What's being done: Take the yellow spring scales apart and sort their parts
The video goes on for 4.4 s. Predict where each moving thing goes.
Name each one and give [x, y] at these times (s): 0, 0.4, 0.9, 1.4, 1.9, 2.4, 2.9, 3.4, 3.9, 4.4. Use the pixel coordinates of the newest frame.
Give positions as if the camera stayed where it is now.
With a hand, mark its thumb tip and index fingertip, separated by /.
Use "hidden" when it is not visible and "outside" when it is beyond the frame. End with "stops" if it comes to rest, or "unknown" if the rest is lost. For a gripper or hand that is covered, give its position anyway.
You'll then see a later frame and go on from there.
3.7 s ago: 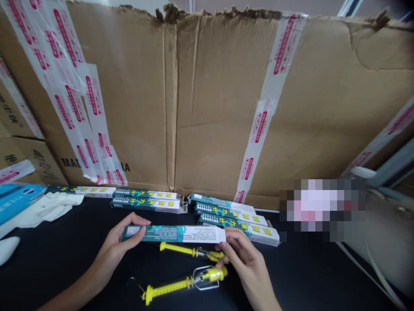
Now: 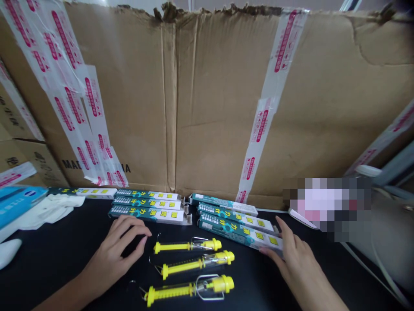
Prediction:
teal and white scale box: [239, 234] [231, 238] [185, 265] [186, 264] [188, 265] [181, 254] [180, 253] [180, 256] [180, 259] [159, 241]
left hand: [142, 238]/[149, 238] [147, 253]/[151, 227] [154, 276]/[164, 255] [162, 275]/[166, 253] [162, 270]/[165, 252] [159, 261]/[161, 244] [159, 261]/[161, 243] [159, 263]/[161, 244] [158, 266]/[161, 247] [139, 245]/[141, 231]
right hand: [266, 246]/[275, 220] [266, 254]/[267, 234] [231, 261]/[232, 235] [231, 265]/[236, 251] [229, 273]/[249, 265] [242, 251]/[238, 253] [239, 254]/[242, 274] [241, 254]/[238, 269] [236, 260]/[230, 257] [248, 248]/[240, 245]

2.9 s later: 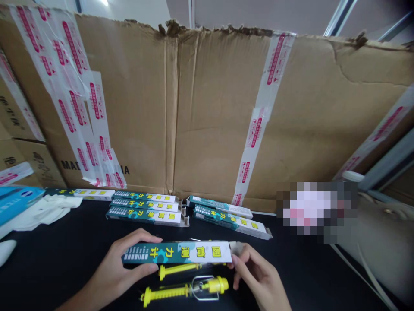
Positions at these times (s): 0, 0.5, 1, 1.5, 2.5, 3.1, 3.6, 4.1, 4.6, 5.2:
teal and white scale box: [177, 253] [177, 256] [176, 259] [156, 241] [147, 232] [137, 199] [143, 196] [150, 193] stops
yellow spring scale: hidden hidden hidden [220, 246] [206, 245] [196, 244] [195, 245] [190, 251] [191, 255] [191, 255]
left hand: [157, 261]/[159, 244] [157, 263]/[159, 245] [156, 266]/[159, 248] [137, 245]/[139, 232] [135, 229]/[127, 222] [127, 206]/[118, 197] [128, 198]/[131, 188] [148, 237]/[155, 209] [169, 289]/[185, 248] [172, 301]/[189, 252]
right hand: [234, 254]/[237, 273] [236, 254]/[233, 269] [231, 260]/[225, 258] [242, 248]/[236, 245] [241, 243]/[239, 247] [230, 250]/[228, 252] [228, 251]/[225, 251] [225, 254]/[222, 249] [243, 245]/[238, 230] [249, 234]/[252, 223]

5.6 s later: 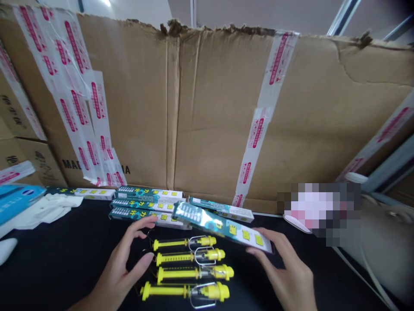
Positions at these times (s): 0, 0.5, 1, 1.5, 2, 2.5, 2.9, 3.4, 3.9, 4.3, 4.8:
teal and white scale box: [223, 227] [187, 256] [184, 251] [183, 249] [181, 252] [141, 205] [150, 209] [146, 202] [152, 200] stops
yellow spring scale: hidden hidden hidden hidden hidden [234, 226] [216, 247] [203, 257] [194, 262] stops
left hand: [147, 247]/[152, 220] [155, 238]/[159, 244] [148, 227]/[152, 240] [147, 228]/[150, 241] [144, 225]/[146, 236] [112, 200]/[113, 197] [136, 215]/[126, 207] [127, 208]/[131, 194] [136, 217]/[153, 209] [140, 218]/[146, 196] [148, 221]/[164, 213]
right hand: [251, 246]/[253, 234] [236, 264]/[236, 250] [234, 255]/[230, 260] [233, 255]/[226, 249] [231, 260]/[226, 261] [262, 234]/[256, 233] [250, 237]/[241, 233] [238, 244]/[229, 241] [228, 256]/[223, 256] [246, 232]/[241, 218] [246, 228]/[244, 216]

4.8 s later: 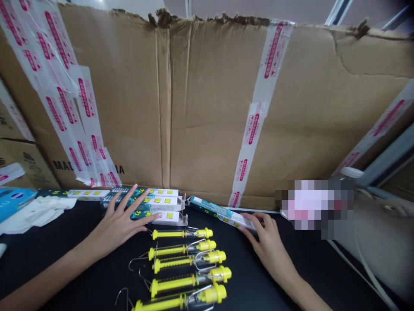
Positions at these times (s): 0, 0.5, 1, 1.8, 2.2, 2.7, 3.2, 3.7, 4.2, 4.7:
teal and white scale box: [223, 213] [240, 203] [209, 234] [182, 239] [180, 237] [176, 234] [172, 235] [173, 239] [172, 242] [178, 252]
left hand: [144, 222]/[160, 213] [142, 218]/[155, 209] [134, 250]/[144, 209] [147, 238]/[148, 228] [145, 236]/[146, 228] [139, 231]/[141, 223] [135, 232]/[137, 224] [137, 234]/[139, 226] [134, 238]/[136, 229] [136, 247]/[139, 238]
right hand: [243, 226]/[242, 214] [256, 221]/[257, 214] [238, 247]/[237, 233] [229, 251]/[228, 238] [227, 247]/[236, 247] [236, 238]/[228, 256] [233, 242]/[222, 242] [227, 247]/[229, 248] [228, 249]/[225, 245] [225, 257]/[225, 239]

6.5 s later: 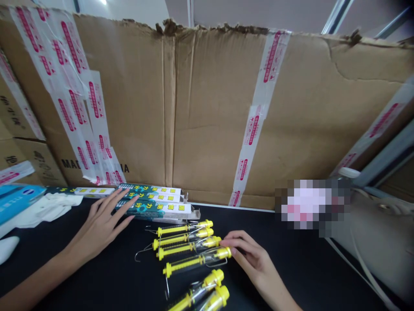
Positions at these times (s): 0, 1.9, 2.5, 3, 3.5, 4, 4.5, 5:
teal and white scale box: [154, 207] [143, 215] [143, 215] [143, 215] [143, 215] [143, 215] [129, 215] [130, 215]
yellow spring scale: [210, 303] [196, 310] [191, 292] [185, 296] [176, 303] outside outside outside
yellow spring scale: [195, 295] [189, 294] [193, 276] [188, 279] [181, 285] [168, 304] [168, 302] [171, 300]
yellow spring scale: [185, 228] [185, 228] [186, 231] [187, 228] [177, 231] [161, 232] stops
yellow spring scale: [183, 238] [183, 238] [187, 238] [182, 237] [175, 241] [158, 247] stops
yellow spring scale: [190, 247] [190, 247] [189, 251] [186, 250] [178, 256] [163, 265] [165, 263] [161, 261]
yellow spring scale: [197, 261] [192, 263] [193, 259] [190, 262] [183, 265] [170, 278] [170, 279] [177, 284]
right hand: [229, 245]/[220, 244] outside/[208, 238] outside/[211, 241] outside/[210, 261] [199, 247]/[198, 227] [179, 241]/[179, 220] [171, 218]/[169, 209] [164, 222]/[165, 207]

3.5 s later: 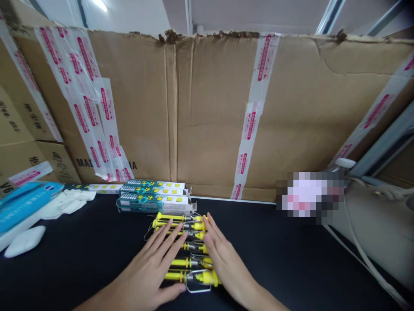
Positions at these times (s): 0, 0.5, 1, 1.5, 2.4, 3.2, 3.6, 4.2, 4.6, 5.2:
teal and white scale box: [154, 201] [154, 201] [141, 202] [141, 203] [147, 202] stops
yellow spring scale: [184, 276] [170, 292] [175, 293] [171, 295] [171, 295] [179, 278] [187, 255] [192, 253] [190, 257] [190, 251]
yellow spring scale: [188, 263] [177, 276] [177, 276] [180, 274] stops
yellow spring scale: [182, 219] [169, 220] stops
yellow spring scale: [181, 225] [167, 230] stops
yellow spring scale: [185, 236] [173, 243] [174, 243] [170, 241] stops
yellow spring scale: [189, 247] [179, 257] [178, 259] [184, 262] stops
left hand: [179, 281]/[188, 235] [155, 291]/[172, 244] [164, 301]/[179, 227] [167, 305]/[179, 232] [161, 305]/[177, 239] [161, 298]/[189, 276] [183, 254]/[185, 241] [182, 257]/[180, 244] [177, 259]/[178, 251] [179, 255]/[178, 248]
right hand: [203, 232]/[202, 217] [185, 227]/[184, 209] [177, 208]/[175, 200] [171, 213]/[171, 199] [179, 211]/[175, 195] [215, 293]/[210, 272] [215, 256]/[220, 262] [224, 246]/[231, 259] [226, 258]/[230, 265] [225, 250]/[223, 244]

